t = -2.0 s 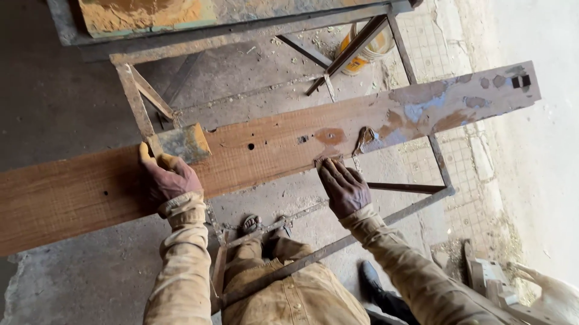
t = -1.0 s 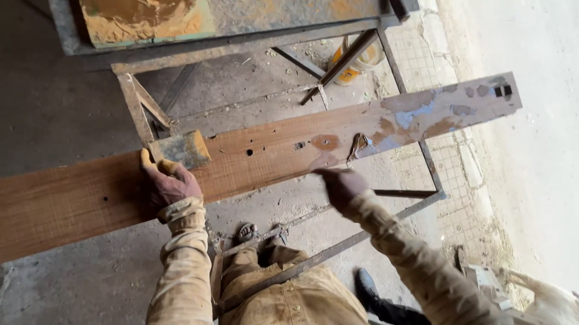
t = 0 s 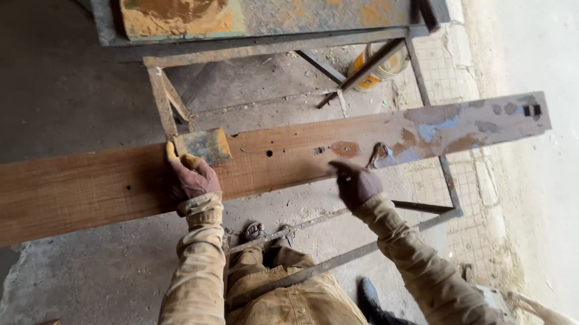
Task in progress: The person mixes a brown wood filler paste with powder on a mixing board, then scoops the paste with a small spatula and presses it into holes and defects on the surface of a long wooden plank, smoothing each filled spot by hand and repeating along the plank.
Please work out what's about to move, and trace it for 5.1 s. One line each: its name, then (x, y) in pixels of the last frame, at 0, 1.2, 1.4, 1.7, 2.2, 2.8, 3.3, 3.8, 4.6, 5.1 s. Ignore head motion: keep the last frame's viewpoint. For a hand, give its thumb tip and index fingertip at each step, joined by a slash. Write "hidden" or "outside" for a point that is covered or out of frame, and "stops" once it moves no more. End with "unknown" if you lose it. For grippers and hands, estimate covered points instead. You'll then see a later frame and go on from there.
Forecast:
flat metal scraper with wet brown edge: (339, 166) (305, 177) (317, 171) (321, 148) (323, 147) (380, 157) (389, 175) (391, 175) (333, 180) (320, 189)
left hand: (186, 156)/(169, 140) (187, 159)/(169, 143) (190, 161)/(170, 145) (191, 159)/(169, 143) (189, 163)/(168, 147) (192, 161)/(175, 146) (193, 163)/(177, 148) (195, 164)/(174, 149) (193, 162)/(174, 149) (192, 154)/(172, 142)
right hand: (340, 169)/(331, 162) (312, 184)/(300, 177) (321, 174)/(310, 168) (328, 162)/(320, 148) (327, 155)/(312, 148) (387, 160)/(377, 157) (388, 179)/(377, 170) (386, 181)/(377, 171) (335, 187)/(322, 176) (333, 195)/(317, 182)

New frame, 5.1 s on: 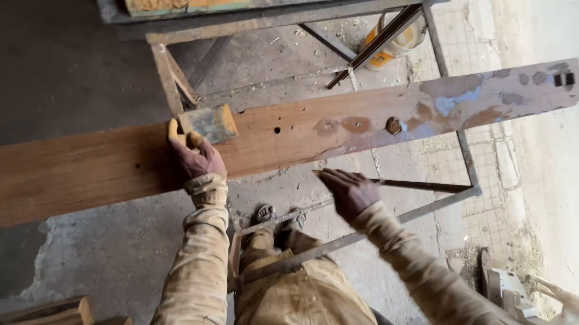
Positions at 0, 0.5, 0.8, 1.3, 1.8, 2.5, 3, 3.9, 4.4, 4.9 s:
flat metal scraper with orange paste stains: (208, 125) (147, 209) (199, 225) (223, 219) (221, 224) (161, 251) (151, 270) (161, 248) (157, 250) (149, 254)
flat metal scraper with wet brown edge: (323, 173) (308, 149) (311, 157) (325, 148) (261, 177) (311, 138) (246, 142) (289, 146) (231, 164) (233, 182)
left hand: (191, 132)/(170, 119) (123, 225)/(105, 217) (179, 236)/(164, 225) (208, 226)/(199, 211) (212, 228)/(203, 214) (148, 263)/(133, 254) (139, 278)/(127, 283) (145, 254)/(133, 249) (142, 254)/(132, 252) (128, 252)/(125, 254)
right hand: (337, 179)/(320, 166) (316, 149)/(305, 149) (304, 170)/(297, 155) (323, 161)/(318, 150) (267, 180)/(261, 175) (304, 146)/(301, 136) (256, 156)/(246, 142) (294, 152)/(288, 142) (240, 174)/(230, 161) (250, 184)/(233, 162)

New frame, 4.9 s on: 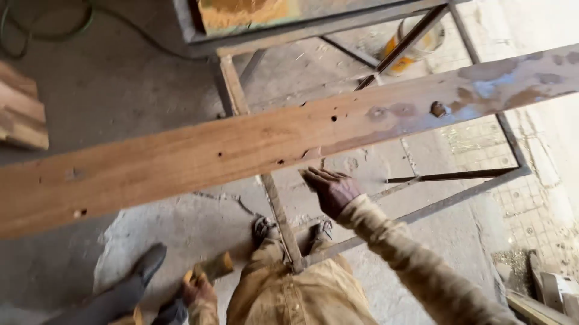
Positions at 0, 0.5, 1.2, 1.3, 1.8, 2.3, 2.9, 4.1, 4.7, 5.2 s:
flat metal scraper with orange paste stains: (214, 267) (223, 260) (224, 241) (218, 253) (209, 256) (221, 246) (217, 253) (213, 267) (215, 259) (232, 257)
flat metal scraper with wet brown edge: (309, 177) (317, 150) (306, 150) (305, 156) (364, 142) (381, 130) (353, 140) (339, 129) (338, 129) (345, 127)
left hand: (197, 265)/(194, 268) (211, 263)/(209, 265) (202, 264)/(194, 261) (207, 256)/(198, 253) (196, 255)/(186, 251) (208, 249)/(197, 243) (206, 252)/(195, 249) (198, 269)/(191, 267) (205, 265)/(195, 261) (218, 254)/(214, 247)
right hand: (324, 177)/(309, 159) (323, 157)/(319, 156) (314, 163)/(304, 146) (316, 166)/(307, 148) (355, 165)/(361, 142) (384, 129)/(375, 130) (348, 140)/(341, 136) (348, 131)/(330, 129) (352, 134)/(334, 128) (355, 129)/(338, 127)

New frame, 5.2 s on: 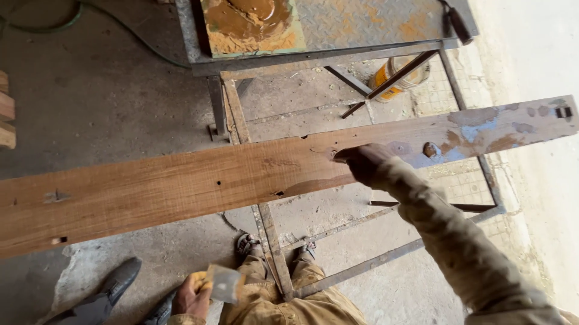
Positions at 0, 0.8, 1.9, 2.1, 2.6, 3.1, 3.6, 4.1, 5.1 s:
flat metal scraper with orange paste stains: (223, 283) (197, 167) (145, 189) (166, 158) (188, 156) (185, 153) (198, 161) stops
flat metal scraper with wet brown edge: (341, 157) (283, 177) (270, 179) stops
wide chisel with dark wooden handle: (451, 13) hidden hidden hidden hidden (348, 205) (306, 215) (297, 213) (311, 204)
left hand: (209, 281)/(204, 274) (186, 183)/(180, 184) (142, 213)/(122, 211) (163, 173)/(141, 167) (180, 165)/(160, 157) (176, 166)/(157, 157) (187, 171)/(171, 159) (193, 177)/(172, 159) (190, 174)/(172, 163)
right hand: (350, 159)/(333, 156) (287, 176)/(302, 148) unknown

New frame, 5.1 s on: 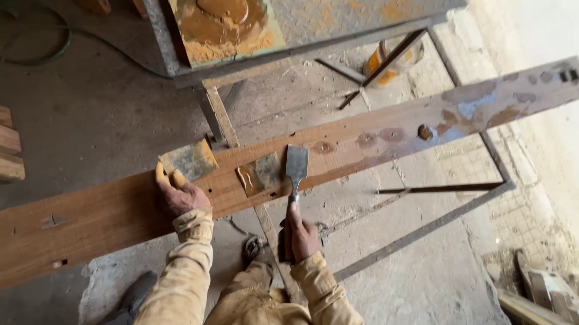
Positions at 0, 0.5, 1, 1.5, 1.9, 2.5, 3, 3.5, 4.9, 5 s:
flat metal scraper with orange paste stains: (188, 162) (191, 170) (190, 170) (192, 168) (188, 168) (190, 165) (191, 164) (182, 170) (407, 178) (409, 169)
wide chisel with dark wooden handle: (294, 200) (304, 200) (387, 196) (382, 100) (329, 42) (330, 27) stops
long thin wood splinter: hidden (332, 146) (366, 161) (366, 161) (366, 161) (366, 161) (368, 162) (308, 168) (275, 180) (275, 180)
left hand: (179, 176)/(159, 166) (179, 180)/(162, 170) (177, 181)/(162, 172) (178, 178)/(162, 170) (176, 177)/(157, 170) (180, 177)/(161, 171) (182, 178)/(159, 167) (162, 182)/(154, 174) (301, 207)/(303, 210) (300, 207)/(304, 206)
right hand: (297, 210)/(284, 227) (304, 207)/(297, 225) (387, 213)/(380, 221) (379, 118)/(381, 124) (328, 53)/(331, 47) (366, 49)/(364, 49) (378, 186)/(375, 183) (318, 196)/(313, 190) (427, 172)/(419, 168) (425, 168)/(421, 163)

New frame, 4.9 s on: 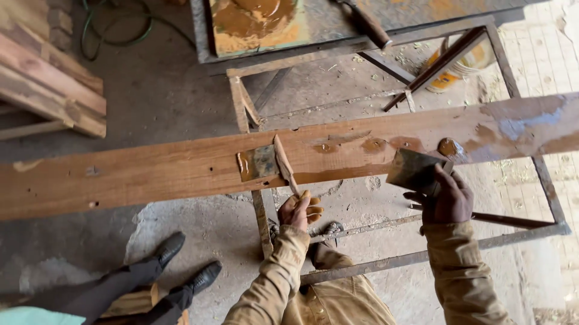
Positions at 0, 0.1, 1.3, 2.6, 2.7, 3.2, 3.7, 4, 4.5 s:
flat metal scraper with orange paste stains: (418, 172) (421, 162) (287, 1) outside outside outside (375, 136) (348, 148) (347, 146)
long thin wood splinter: (286, 166) (287, 166) (185, 133) (187, 130) (188, 131) (188, 129) (190, 138) stops
left hand: (307, 194)/(310, 197) (306, 194)/(311, 194) (174, 159)/(173, 157) (177, 157)/(176, 154) (177, 157)/(177, 155) (181, 160)/(178, 156) (183, 162)/(183, 161) stops
right hand: (441, 166)/(434, 161) (440, 161)/(437, 155) (281, 5)/(278, 5) outside outside outside (369, 142)/(364, 132) (359, 159)/(339, 147) (359, 148)/(342, 147)

